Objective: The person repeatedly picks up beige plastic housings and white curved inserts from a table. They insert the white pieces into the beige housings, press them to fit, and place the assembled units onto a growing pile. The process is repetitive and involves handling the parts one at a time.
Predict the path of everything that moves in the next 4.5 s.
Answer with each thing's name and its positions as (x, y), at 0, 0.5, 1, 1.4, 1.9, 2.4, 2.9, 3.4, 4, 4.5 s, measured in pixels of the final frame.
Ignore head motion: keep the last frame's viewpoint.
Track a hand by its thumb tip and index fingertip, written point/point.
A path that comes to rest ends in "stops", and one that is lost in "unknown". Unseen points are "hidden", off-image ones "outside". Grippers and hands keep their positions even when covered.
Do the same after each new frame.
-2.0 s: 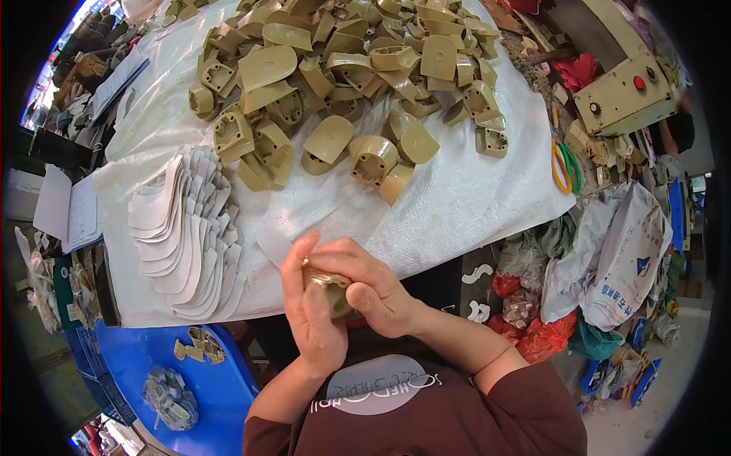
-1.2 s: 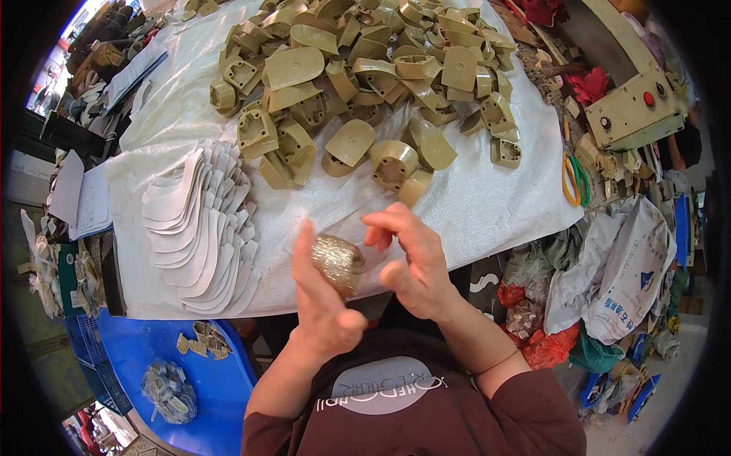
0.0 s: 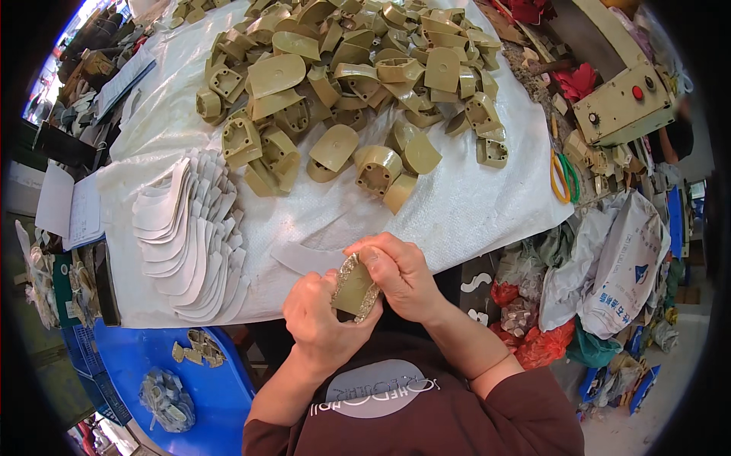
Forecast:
beige plastic housing with glittery wrap: (355, 288) (344, 281) (207, 344) (201, 340) hidden hidden hidden hidden hidden hidden
beige plastic housing: (400, 193) (400, 193) (400, 193) (400, 193) (406, 188) (415, 216) (429, 223) (332, 296) (330, 277) (333, 265)
white curved insert with glittery back: (314, 259) (314, 259) (315, 262) (308, 258) (349, 203) (383, 173) (305, 239) (291, 276) (300, 267) (320, 255)
left hand: (366, 283)/(335, 284) (357, 278)/(324, 282) (222, 343)/(197, 342) (197, 351)/(187, 345) (317, 232)/(348, 199) (376, 183)/(388, 147) (274, 244)/(305, 223) (284, 283)/(318, 257) (279, 290)/(299, 255) (312, 285)/(314, 259)
right hand: (364, 256)/(345, 259) (352, 276)/(338, 244) (337, 277)/(335, 257) (336, 277)/(332, 260) (398, 213)/(380, 185) (394, 231)/(417, 202) (430, 237)/(432, 210) (343, 283)/(349, 281) (345, 276)/(345, 274) (364, 281)/(342, 269)

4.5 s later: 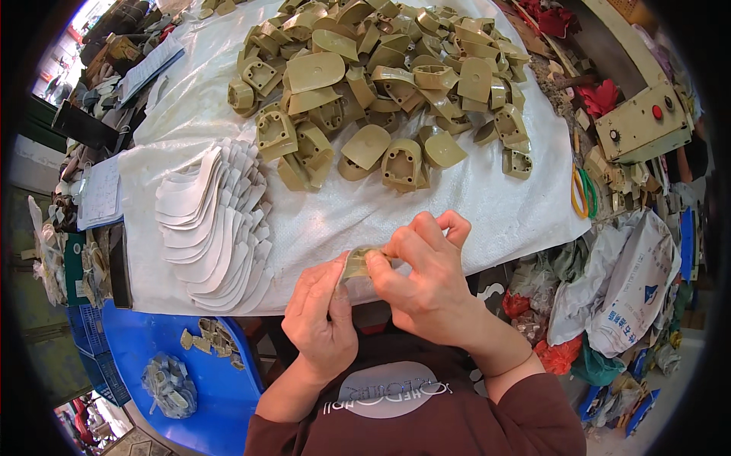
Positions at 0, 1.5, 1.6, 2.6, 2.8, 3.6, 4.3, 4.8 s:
beige plastic housing: (363, 263) (374, 284) (375, 283) (360, 278) (364, 275) (385, 280) (385, 306) (357, 291)
white curved insert with glittery back: (353, 253) (380, 266) (381, 266) (373, 265) (373, 264) (393, 264) (373, 292) (344, 270)
left hand: (338, 282)/(342, 257) (366, 301)/(368, 303) (368, 299)/(370, 302) (359, 286)/(343, 272) (370, 282)/(356, 271) (387, 300)/(380, 292) (350, 310)/(363, 232) (335, 280)/(332, 239)
right hand: (389, 281)/(370, 268) (417, 266)/(389, 265) (416, 267)/(387, 267) (384, 272)/(374, 241) (376, 277)/(376, 259) (394, 293)/(377, 236) (373, 282)/(361, 282) (373, 292)/(342, 268)

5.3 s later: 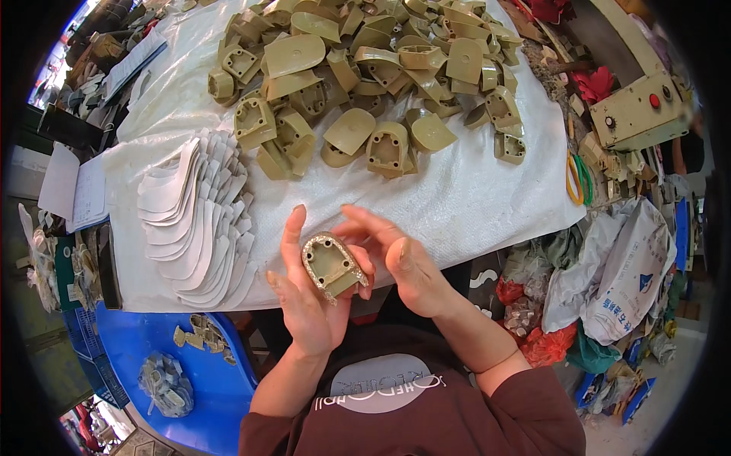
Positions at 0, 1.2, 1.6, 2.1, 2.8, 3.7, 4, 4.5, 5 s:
beige plastic housing: (331, 266) (360, 278) (352, 269) (356, 263) (204, 347) hidden hidden hidden hidden
white curved insert with glittery back: (316, 238) (364, 250) (358, 241) (359, 235) hidden hidden hidden hidden hidden
beige plastic housing: (387, 148) (387, 148) (387, 148) (387, 148) (387, 148) (387, 148) (387, 148) (426, 126) (334, 281)
white curved insert with glittery back: hidden hidden hidden hidden hidden (303, 264) (300, 249) (294, 243) (299, 261)
left hand: (263, 274)/(302, 209) (376, 279)/(342, 270) (371, 270)/(332, 268) (371, 262)/(331, 262) (212, 345)/(195, 349) (272, 306)/(281, 270) (286, 250)/(320, 228) (285, 246)/(312, 224) (291, 268)/(315, 237)
right hand: (390, 255)/(344, 216) (372, 250)/(355, 242) (371, 247)/(345, 232) (354, 263)/(351, 224) (221, 417)/(191, 403) (331, 285)/(318, 283) (390, 195)/(379, 176) (433, 128)/(436, 111) (339, 274)/(336, 268)

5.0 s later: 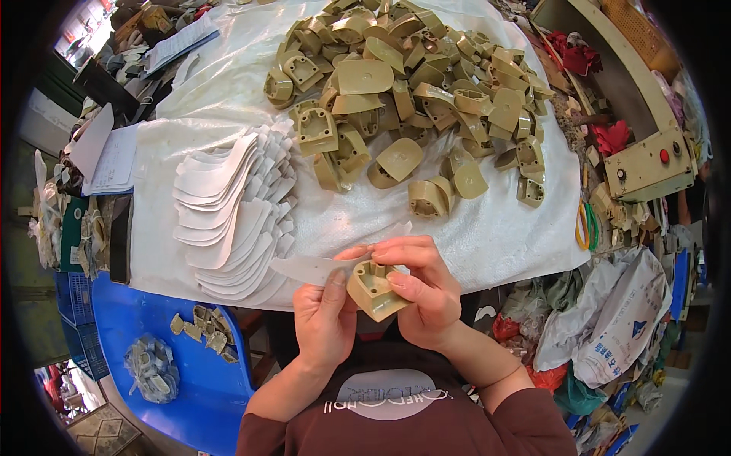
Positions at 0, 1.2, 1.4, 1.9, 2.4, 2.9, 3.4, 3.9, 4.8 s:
beige plastic housing: (377, 290) (373, 273) (372, 265) (375, 298) (354, 284) (384, 290) (386, 299) (376, 284) (394, 283)
white curved insert with glittery back: (340, 268) (362, 268) (358, 262) (367, 266) (375, 270) (392, 274) (399, 287) (391, 274) (406, 270)
left hand: (333, 273)/(358, 248) (352, 284)/(358, 261) (360, 285)/(359, 263) (379, 295)/(368, 292) (350, 299)/(344, 305) (376, 306)/(377, 307) (381, 307)/(373, 310) (378, 292)/(364, 282) (394, 306)/(388, 301)
right hand: (379, 284)/(388, 276) (396, 288)/(377, 270) (391, 278)/(377, 260) (383, 310)/(367, 294) (386, 298)/(389, 278) (423, 279)/(393, 274) (402, 296)/(385, 257) (400, 285)/(389, 251) (402, 300)/(396, 250)

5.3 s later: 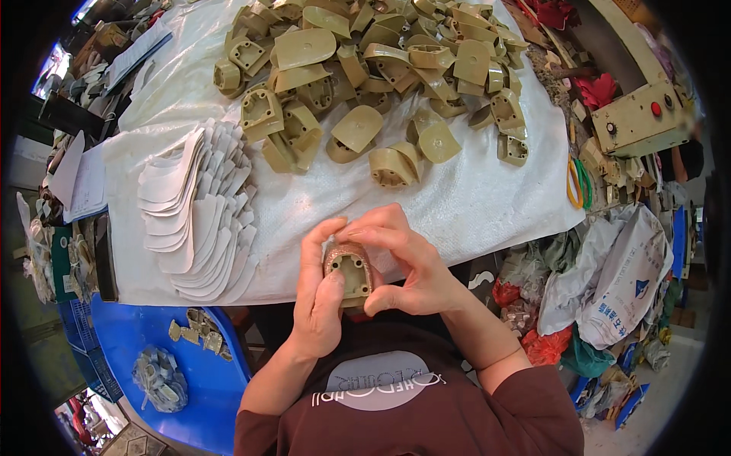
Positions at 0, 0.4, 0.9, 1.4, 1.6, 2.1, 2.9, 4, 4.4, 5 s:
beige plastic housing: (349, 277) (362, 299) (339, 268) (314, 254) (329, 257) (363, 258) (360, 268) (402, 312) (304, 320) (295, 249)
white curved insert with glittery back: (348, 249) (346, 284) (331, 242) (326, 241) (339, 241) (366, 249) (356, 259) (430, 308) (495, 302) hidden
left hand: (333, 273)/(335, 215) (325, 282)/(327, 215) (294, 253)/(321, 213) (285, 237)/(317, 215) (295, 241)/(331, 218) (362, 274)/(355, 269) (355, 275)/(349, 283) (399, 318)/(408, 292) (321, 306)/(312, 288) (330, 281)/(340, 263)
right hand: (360, 295)/(354, 231) (345, 268)/(339, 271) (351, 275)/(329, 228) (353, 284)/(362, 249) (349, 276)/(350, 265) (366, 268)/(379, 265) (362, 279)/(371, 263) (494, 260)/(469, 263) (506, 276)/(506, 265) (418, 250)/(408, 238)

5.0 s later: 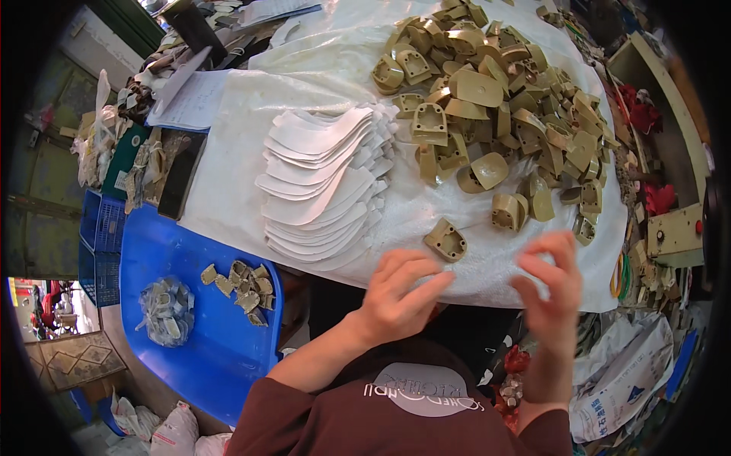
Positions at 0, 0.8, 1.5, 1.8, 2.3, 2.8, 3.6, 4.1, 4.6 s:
beige plastic housing: (445, 241) (445, 241) (485, 250) (510, 286) (478, 288) (475, 274) (472, 280) (463, 285) (465, 299)
white curved insert with glittery back: hidden (411, 220) (396, 244) (416, 255) (434, 265) (443, 259) (450, 279) (446, 275) (471, 274)
left hand: (428, 284)/(451, 271) (339, 248)/(345, 213) (378, 249)/(396, 218) (394, 254)/(417, 235) (425, 275)/(450, 255) (419, 273)/(432, 245) (446, 284)/(448, 269) (445, 290)/(448, 288) (450, 311)/(446, 308)
right hand: (515, 282)/(519, 268) (443, 242)/(450, 233) (468, 268)/(484, 239) (497, 290)/(520, 269) (467, 286)/(488, 282) (460, 281)/(480, 271) (459, 296)/(465, 273) (457, 301)/(465, 284) (489, 273)/(472, 255)

